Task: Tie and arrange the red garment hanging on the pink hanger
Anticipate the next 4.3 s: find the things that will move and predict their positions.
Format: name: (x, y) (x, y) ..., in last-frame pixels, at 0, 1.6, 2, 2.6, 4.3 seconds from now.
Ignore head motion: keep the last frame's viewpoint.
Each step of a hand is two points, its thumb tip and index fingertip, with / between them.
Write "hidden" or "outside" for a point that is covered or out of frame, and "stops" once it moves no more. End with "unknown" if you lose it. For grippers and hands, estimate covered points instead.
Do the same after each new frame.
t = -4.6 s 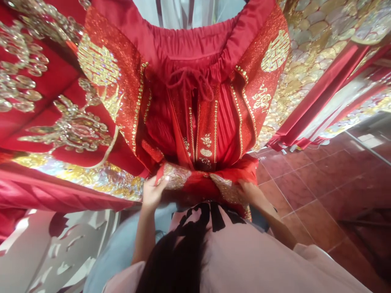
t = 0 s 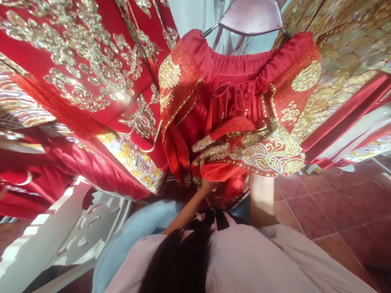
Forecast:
red skirt with gold phoenix and wave embroidery: hidden (230, 180) (194, 187) (170, 183) (160, 103)

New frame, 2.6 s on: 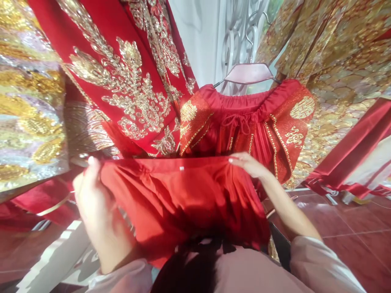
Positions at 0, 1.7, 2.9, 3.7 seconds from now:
red skirt with gold phoenix and wave embroidery: (183, 199) (180, 131) (199, 149) (201, 148)
right hand: (224, 163)/(225, 168) (198, 73)/(205, 73) unknown

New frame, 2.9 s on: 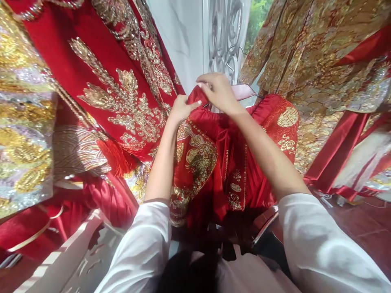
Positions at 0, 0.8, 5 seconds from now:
red skirt with gold phoenix and wave embroidery: (192, 163) (195, 162) (201, 164)
left hand: (200, 104)/(193, 108) (207, 91)/(200, 101) (258, 98)/(262, 88)

